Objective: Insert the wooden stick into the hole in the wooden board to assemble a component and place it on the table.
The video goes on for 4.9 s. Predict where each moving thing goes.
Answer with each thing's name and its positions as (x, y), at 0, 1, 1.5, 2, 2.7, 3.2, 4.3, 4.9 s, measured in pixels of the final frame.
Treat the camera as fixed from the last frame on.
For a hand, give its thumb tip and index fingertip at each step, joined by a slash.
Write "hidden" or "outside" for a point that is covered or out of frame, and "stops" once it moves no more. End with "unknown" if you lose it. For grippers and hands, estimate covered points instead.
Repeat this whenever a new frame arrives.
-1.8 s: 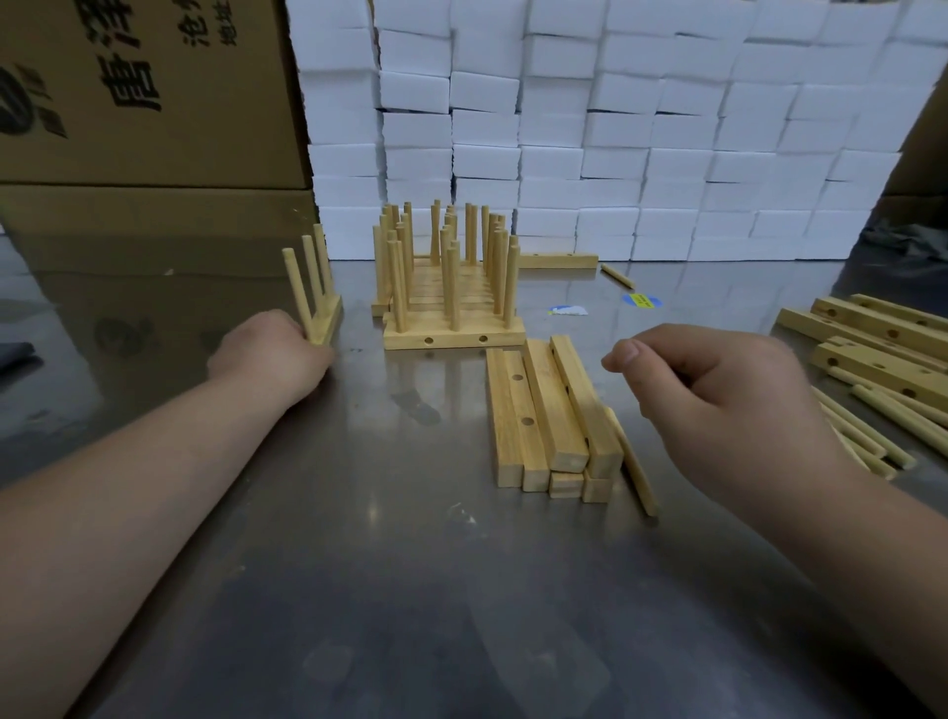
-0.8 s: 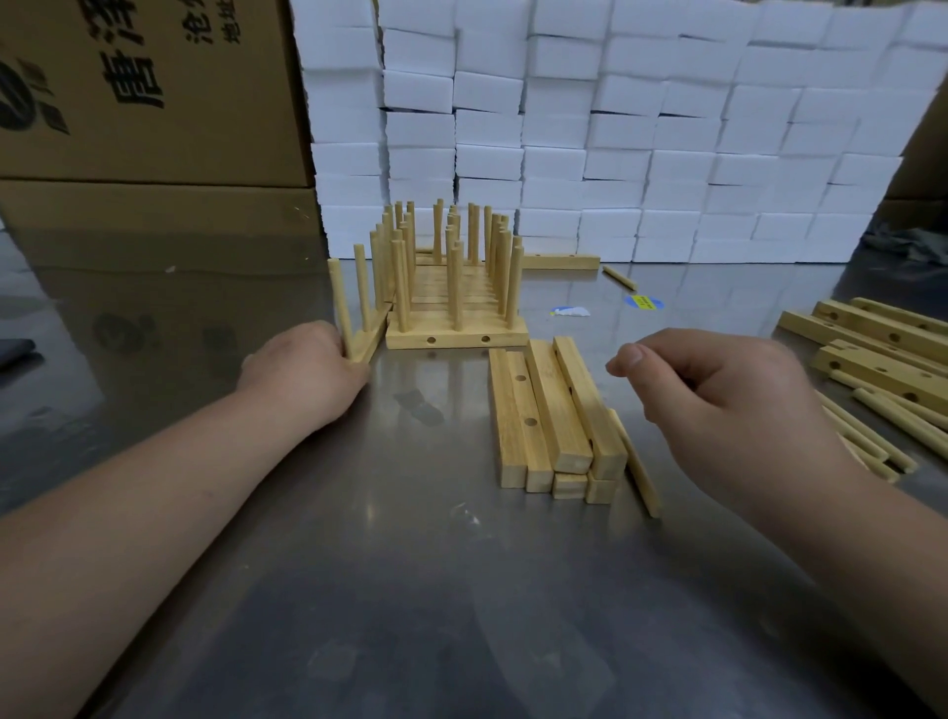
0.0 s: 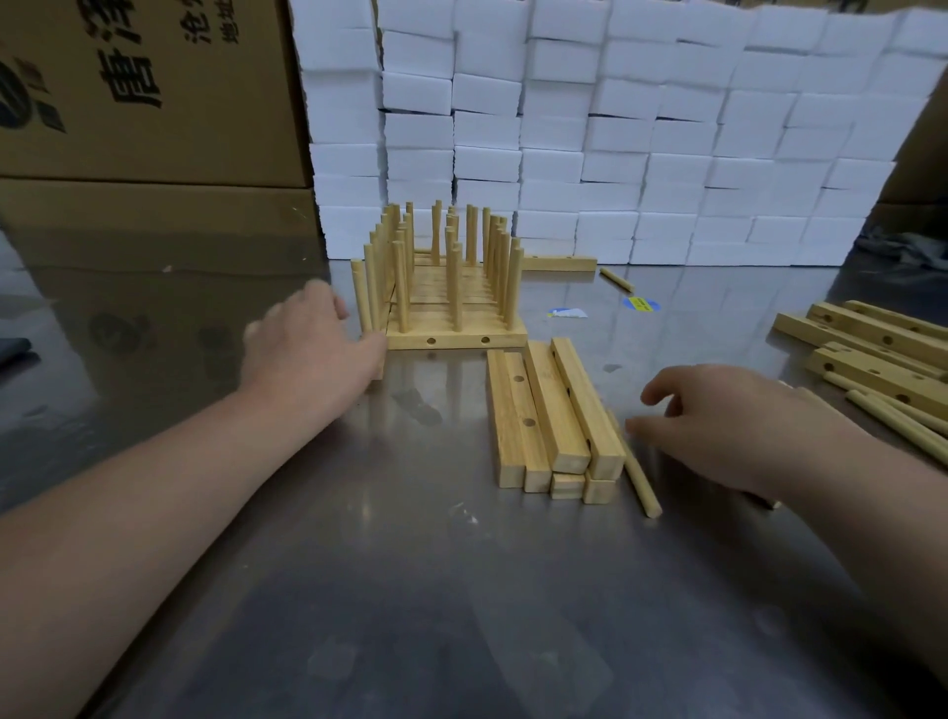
wooden board with holes: (504, 415) (508, 413) (516, 394) (505, 376) (506, 378) (495, 356) (478, 408) (483, 422)
round wooden stick: (634, 464) (634, 464) (621, 457) (613, 402) (589, 359) (601, 353) (601, 358) (606, 371)
left hand: (370, 322)/(346, 311) (523, 404)/(503, 407) (527, 402)/(494, 323) (519, 375)/(532, 353) (513, 344)/(532, 331) (512, 355)/(524, 352) (519, 366)/(535, 305) (530, 374)/(562, 326)
right hand: (620, 406)/(631, 388) (611, 419)/(603, 420) (591, 415)/(584, 402) (590, 385)/(583, 404) (593, 362)/(577, 361) (608, 354)/(587, 355) (607, 353)/(590, 366) (610, 344)/(597, 410)

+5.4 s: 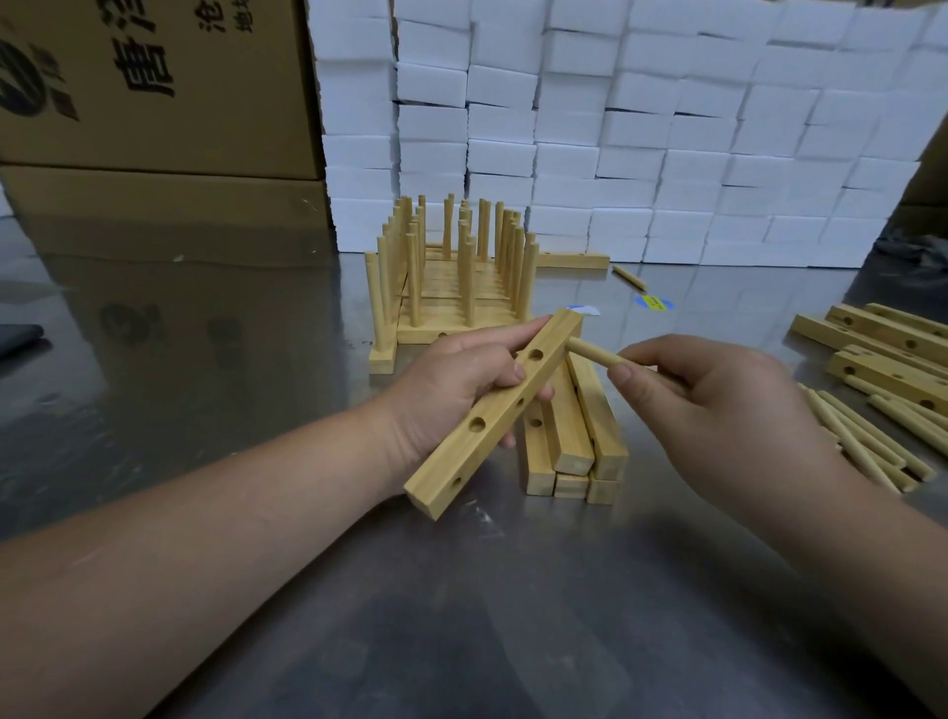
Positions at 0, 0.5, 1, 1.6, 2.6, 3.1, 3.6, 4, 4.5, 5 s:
wooden board with holes: (496, 411) (483, 370) (482, 362) (484, 357) (522, 374) (533, 378) (561, 311) (502, 306) (507, 311) (497, 307)
round wooden stick: (628, 368) (581, 285) (568, 268) (568, 275) (642, 297) (658, 317) (699, 257) (583, 220) (587, 233) (568, 221)
round wooden stick: hidden (745, 464) (733, 470) (678, 405) (603, 380) (611, 390) (645, 339) (578, 285) (582, 298) (569, 285)
round wooden stick: hidden hidden hidden hidden hidden hidden hidden (753, 431) (753, 431) (727, 457)
left hand: (525, 370)/(566, 311) (492, 332)/(526, 325) (488, 325)/(511, 306) (486, 326)/(512, 322) (532, 335)/(555, 312) (543, 335)/(574, 311) (527, 305)/(576, 342) (484, 308)/(515, 346) (487, 310)/(514, 338) (481, 308)/(513, 334)
right hand: (614, 365)/(604, 383) (691, 346)/(666, 333) (676, 411)/(692, 422) (664, 397)/(685, 423) (604, 360)/(596, 402) (602, 384)/(600, 427) (627, 337)/(627, 367) (735, 312)/(722, 358) (728, 371)/(741, 400) (692, 427)/(707, 439)

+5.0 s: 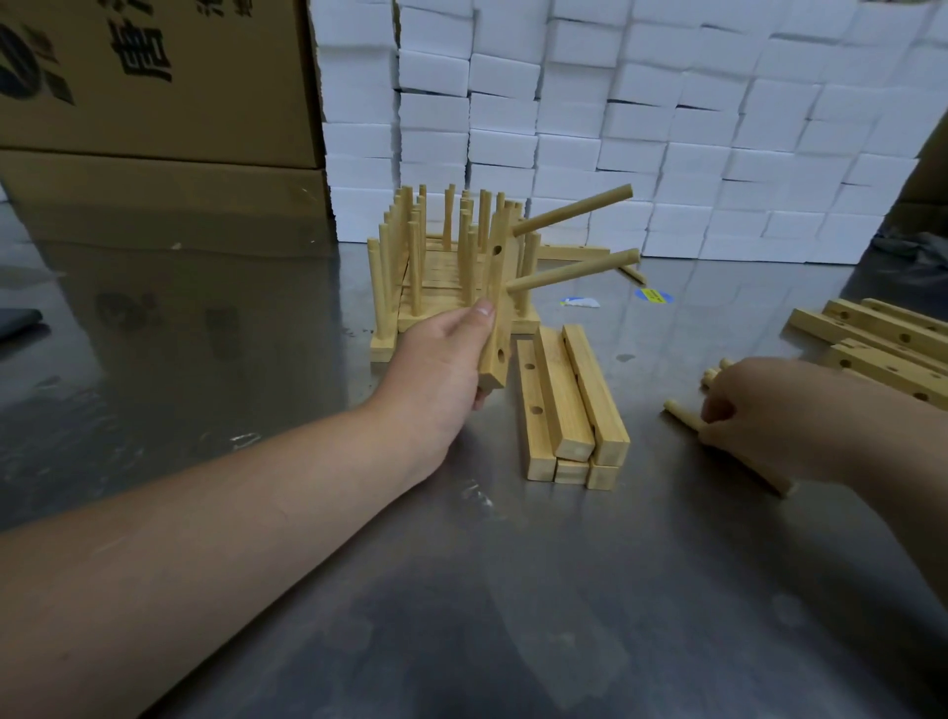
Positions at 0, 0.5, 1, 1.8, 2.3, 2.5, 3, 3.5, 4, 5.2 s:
wooden board with holes: (499, 295) (527, 291) (542, 289) (531, 290) (523, 295) (529, 295) (628, 268) (604, 362) (558, 309) (534, 288)
round wooden stick: (572, 209) (616, 199) (652, 218) (622, 196) (505, 166) (514, 151) (629, 141) (582, 277) (545, 245) (534, 231)
round wooden stick: (573, 271) (613, 274) (633, 304) (624, 275) (566, 214) (579, 208) (680, 184) (613, 300) (567, 262) hidden
round wooden stick: (724, 446) (595, 382) (594, 394) (613, 367) (643, 265) (656, 274) (741, 233) (649, 330) (586, 281) hidden
left hand: (483, 296)/(515, 322) (509, 298)/(544, 329) (531, 297)/(559, 323) (510, 293)/(544, 332) (535, 300)/(572, 316) (538, 304)/(578, 317) (510, 311)/(546, 312) (514, 333)/(544, 344) (509, 338)/(535, 353) (527, 345)/(540, 370)
right hand: (690, 417)/(704, 428) (587, 385)/(560, 380) (606, 389)/(566, 395) (578, 367)/(578, 357) (570, 370)/(574, 350) (588, 366)/(577, 355) (662, 311)/(661, 335) (624, 377)/(648, 406) (571, 326)/(588, 346) (613, 339)/(608, 354)

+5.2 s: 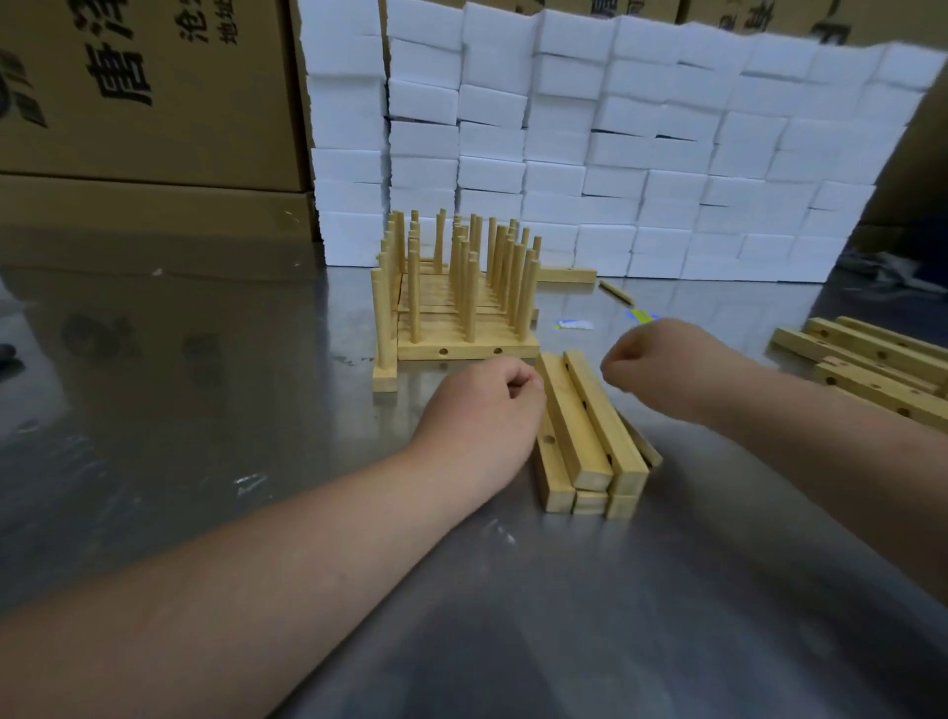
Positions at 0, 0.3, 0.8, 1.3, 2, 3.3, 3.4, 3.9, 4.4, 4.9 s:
wooden board with holes: (573, 420) (573, 420) (573, 420) (577, 419) (518, 368) (511, 363) (503, 370) (498, 400) (518, 408) (509, 413)
round wooden stick: hidden (633, 427) (625, 367) (597, 384) (610, 371) (635, 363) (636, 363) (635, 363) (639, 358) (636, 370)
left hand: (535, 373)/(551, 398) (547, 382)/(558, 400) (531, 401)/(511, 428) (559, 405)/(565, 346) (523, 364)/(546, 334) (514, 336)/(529, 318) (523, 341)/(529, 339) (514, 354)/(544, 366) (544, 368)/(563, 334) (554, 374)/(561, 325)
right hand: (615, 364)/(609, 377) (633, 417)/(639, 430) (625, 372)/(606, 392) (594, 389)/(583, 395) (617, 372)/(608, 398) (643, 357)/(635, 374) (643, 356)/(632, 375) (635, 362)/(628, 361) (643, 355)/(622, 348) (637, 368)/(630, 397)

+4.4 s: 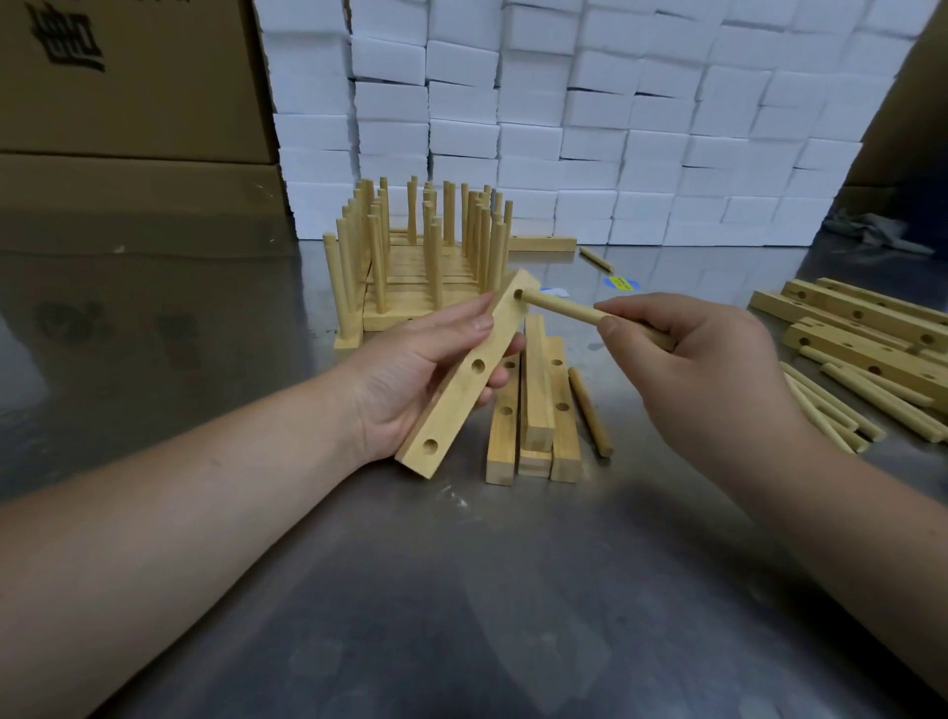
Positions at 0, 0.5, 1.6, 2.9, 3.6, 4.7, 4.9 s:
wooden board with holes: (470, 372) (458, 377) (452, 384) (463, 308) (464, 322) (477, 322) (480, 318)
round wooden stick: (595, 317) (589, 329) (584, 332) (556, 237) (563, 259) (590, 275) (592, 273)
darker round wooden stick: (590, 411) (590, 411) (590, 411) (590, 411) (547, 325) (546, 343) (549, 340)
left hand: (499, 331)/(522, 297) (506, 337)/(517, 286) (498, 328)/(521, 293) (451, 298)/(469, 279) (455, 328)/(488, 281) (461, 332)/(495, 271) (467, 326)/(496, 265)
right hand: (600, 314)/(578, 307) (592, 327)/(580, 357) (568, 336)/(565, 344) (592, 354)/(602, 365) (587, 331)/(566, 341) (562, 346)/(561, 366) (565, 338)/(553, 373)

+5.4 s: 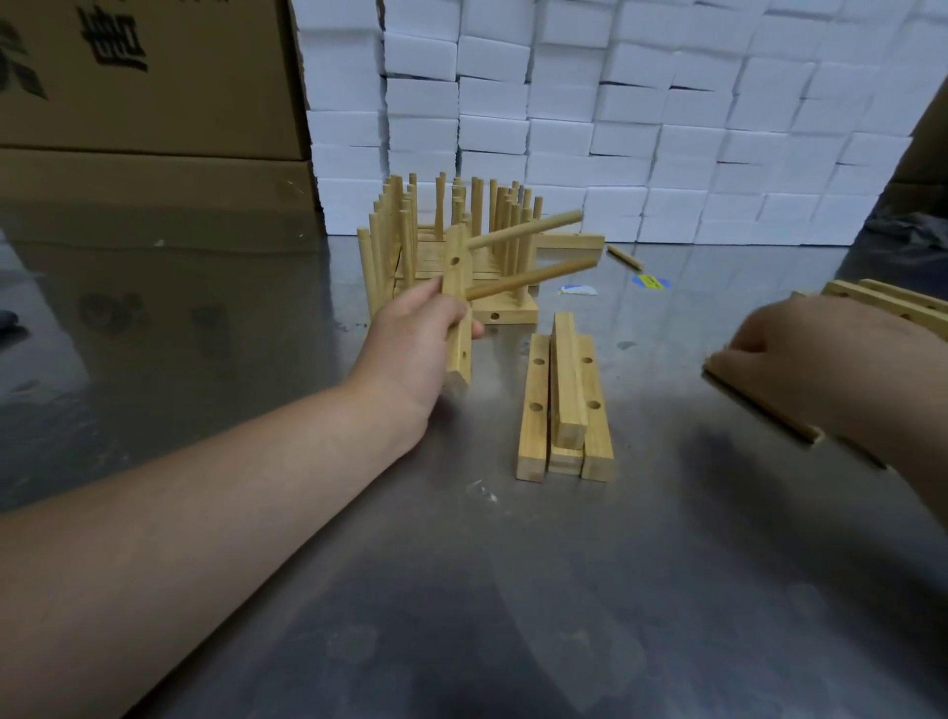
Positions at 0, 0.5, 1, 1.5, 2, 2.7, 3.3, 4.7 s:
wooden board with holes: (458, 304) (473, 307) (479, 301) (513, 299) (529, 302) (538, 252) (493, 288) (599, 331)
round wooden stick: (524, 228) (549, 239) (552, 234) (600, 215) (628, 237) (653, 196) (507, 167) (585, 256)
darker round wooden stick: (530, 277) (549, 295) (559, 286) (598, 274) (620, 301) (632, 288) (542, 204) (610, 274)
round wooden stick: (763, 402) (765, 399) (713, 344) (587, 376) (591, 381) (583, 386) (593, 259) (644, 301)
left hand: (454, 303)/(499, 296) (468, 305)/(502, 286) (486, 299)/(502, 274) (502, 298)/(545, 300) (510, 300)/(553, 301) (505, 270)/(543, 228) (484, 283)/(524, 279) (524, 333)/(545, 347)
right hand: (719, 341)/(747, 376) (723, 366)/(765, 379) (695, 329)/(717, 358) (590, 384)/(547, 358) (577, 397)/(552, 380) (584, 383)/(547, 410) (615, 296)/(611, 294) (615, 356)/(630, 372)

